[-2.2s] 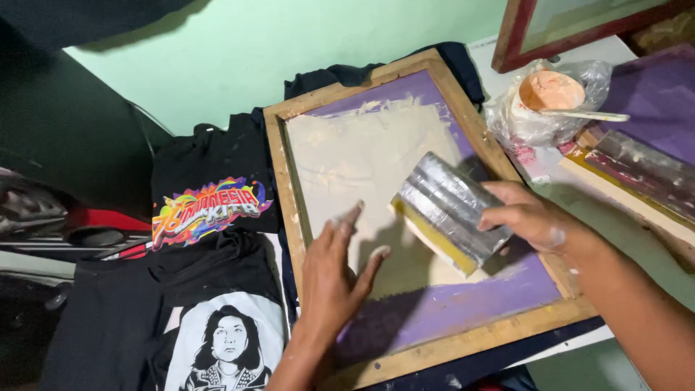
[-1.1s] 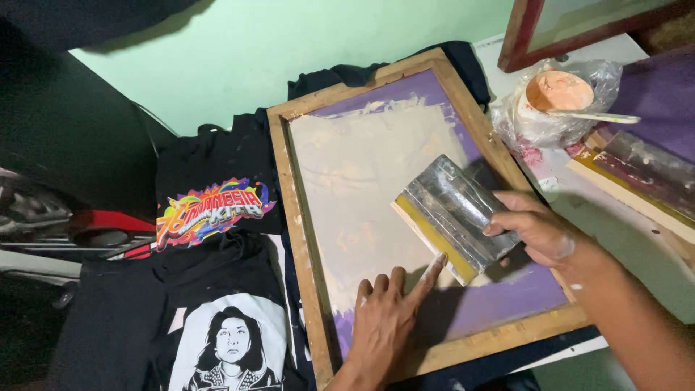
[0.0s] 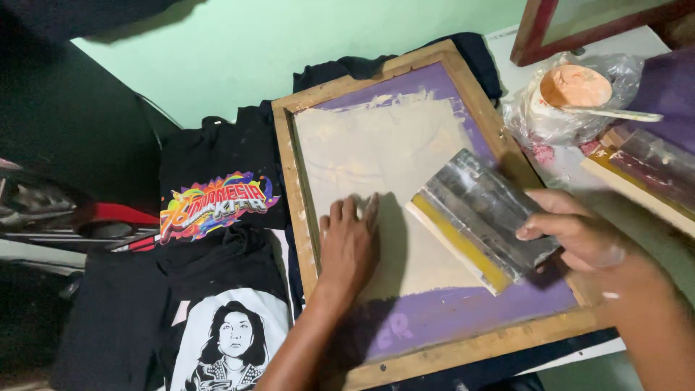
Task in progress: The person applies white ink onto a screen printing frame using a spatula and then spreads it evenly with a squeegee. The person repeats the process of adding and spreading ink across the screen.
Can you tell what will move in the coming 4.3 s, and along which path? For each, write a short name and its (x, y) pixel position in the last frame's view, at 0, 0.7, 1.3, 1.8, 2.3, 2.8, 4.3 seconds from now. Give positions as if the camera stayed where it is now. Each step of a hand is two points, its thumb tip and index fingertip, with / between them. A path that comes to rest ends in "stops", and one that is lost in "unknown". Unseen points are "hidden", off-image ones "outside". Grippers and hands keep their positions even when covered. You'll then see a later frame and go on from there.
small metal squeegee with yellow blade: (482, 220) (510, 210) (449, 169) (371, 124) (384, 193) (387, 166) (425, 253)
left hand: (361, 228)/(373, 193) (385, 222)/(363, 197) (384, 236)/(363, 222) (353, 148)/(346, 125) (354, 202)/(361, 199) (362, 181)/(362, 168) (393, 267)/(396, 253)
right hand: (526, 220)/(506, 213) (560, 216)/(535, 190) (482, 182)/(467, 159) (391, 136)/(378, 119) (412, 200)/(409, 192) (416, 180)/(410, 167) (458, 272)/(435, 242)

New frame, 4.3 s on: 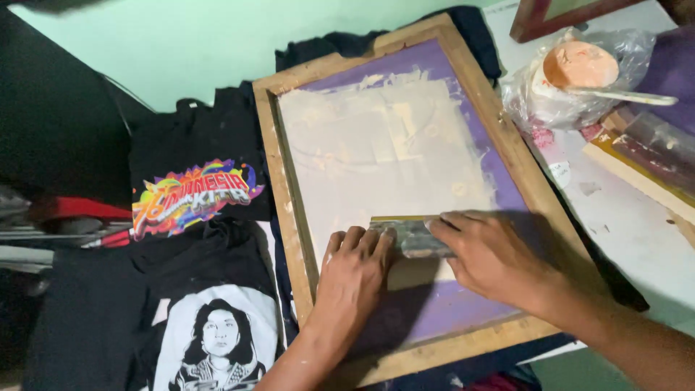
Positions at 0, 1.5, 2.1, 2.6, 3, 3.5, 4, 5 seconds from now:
small metal squeegee with yellow blade: (419, 238) (412, 217) (359, 160) (389, 250) (320, 124) (357, 235) (350, 189) (400, 260)
left hand: (386, 253)/(389, 238) (373, 238)/(380, 211) (331, 166)/(337, 165) (349, 264)/(359, 240) (294, 134)/(296, 129) (329, 252)/(331, 248) (313, 215)/(319, 199) (361, 282)/(368, 256)
right hand: (453, 256)/(430, 226) (443, 223)/(434, 218) (379, 167)/(385, 157) (422, 257)/(416, 249) (344, 132)/(344, 120) (385, 242)/(380, 225) (385, 190)/(369, 180) (439, 260)/(424, 256)

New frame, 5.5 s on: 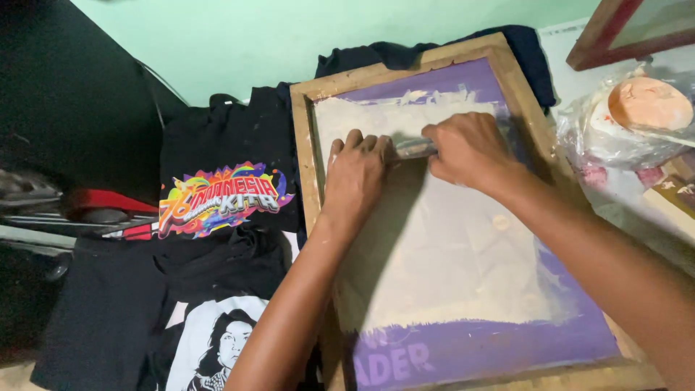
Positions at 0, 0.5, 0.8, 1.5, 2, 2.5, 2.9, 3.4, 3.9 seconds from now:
small metal squeegee with yellow blade: (410, 150) (471, 322) (462, 157) (497, 256) (458, 182) (409, 182) (447, 313) (368, 144) (382, 226)
left hand: (387, 151)/(386, 149) (435, 325)/(435, 319) (437, 171)/(431, 160) (465, 263)/(466, 251) (423, 197)/(420, 188) (385, 192)/(382, 189) (411, 324)/(419, 311) (347, 159)/(344, 148) (351, 234)/(358, 229)
right hand: (435, 159)/(433, 143) (496, 334)/(496, 314) (481, 171)/(477, 150) (517, 271)/(515, 252) (477, 194)/(472, 173) (434, 193)/(431, 179) (476, 321)/(471, 301) (397, 153)/(392, 140) (413, 234)/(416, 223)

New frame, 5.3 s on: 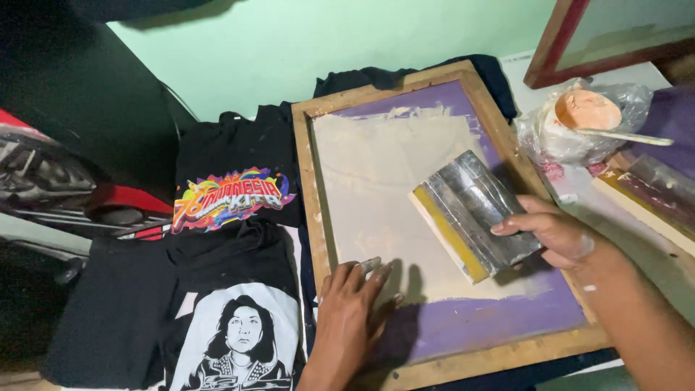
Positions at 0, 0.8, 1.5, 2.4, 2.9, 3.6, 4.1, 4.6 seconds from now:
small metal squeegee with yellow blade: (476, 216) (522, 227) (573, 260) (601, 249) stops
long red-stained squeegee: (654, 202) (654, 202) (654, 202) (694, 229) outside outside outside outside
ink tub wrapped in clear plastic: (583, 123) (583, 123) (583, 123) (571, 117) (565, 122) (562, 126) stops
left hand: (391, 306)/(390, 264) (441, 272)/(439, 240) (502, 260)/(498, 242) (540, 167)/(525, 108) (550, 175)/(527, 100) (552, 181)/(529, 101) (555, 180)/(529, 97) (553, 175)/(523, 95)
right hand: (501, 223)/(491, 215) (510, 240)/(495, 221) (563, 279)/(590, 253) (632, 253)/(681, 170) (676, 246)/(694, 212) outside outside (611, 182)/(622, 146)

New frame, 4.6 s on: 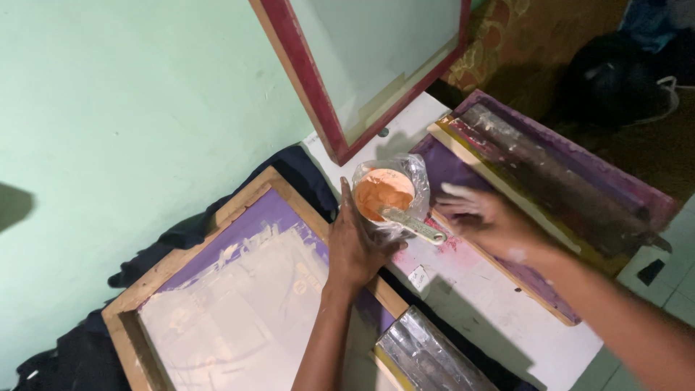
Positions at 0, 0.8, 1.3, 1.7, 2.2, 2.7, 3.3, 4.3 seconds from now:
ink tub wrapped in clear plastic: (384, 200) (462, 275) (498, 301) (503, 302) (500, 299) (496, 300) (494, 302) (489, 304)
white plastic spatula: (414, 225) (504, 335) (575, 348) (565, 343) (572, 314) (597, 309) (569, 312) (610, 310)
left hand: (404, 248)/(339, 184) (446, 318)/(419, 231) (527, 375)/(448, 246) (479, 360)/(452, 263) (478, 355)/(461, 266) (475, 356)/(450, 264) (475, 364)/(450, 271) (476, 363)/(438, 269)
right hand: (452, 231)/(445, 187) (504, 330)/(508, 283) (536, 343)/(539, 270) (550, 369)/(537, 327) (570, 316)/(567, 321) (623, 303)/(603, 307) (577, 310)/(563, 310) (662, 302)/(641, 306)

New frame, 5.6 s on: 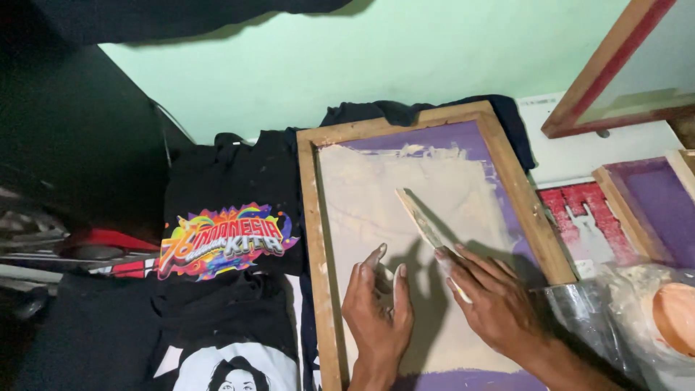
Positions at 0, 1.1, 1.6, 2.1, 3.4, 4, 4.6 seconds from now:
white plastic spatula: (433, 241) (442, 277) (458, 282) (459, 264) (450, 271) (435, 252) (440, 271)
left hand: (398, 268)/(386, 246) (399, 265)/(378, 243) (407, 266)/(391, 244) (418, 270)/(405, 247) (390, 242)/(381, 221) (390, 240)/(389, 220) (378, 239)/(375, 214)
right hand: (451, 279)/(436, 254) (471, 332)/(449, 300) (482, 328)/(478, 291) (479, 310)/(478, 279) (470, 318)/(464, 282) (442, 285)/(441, 266) (463, 317)/(455, 279)

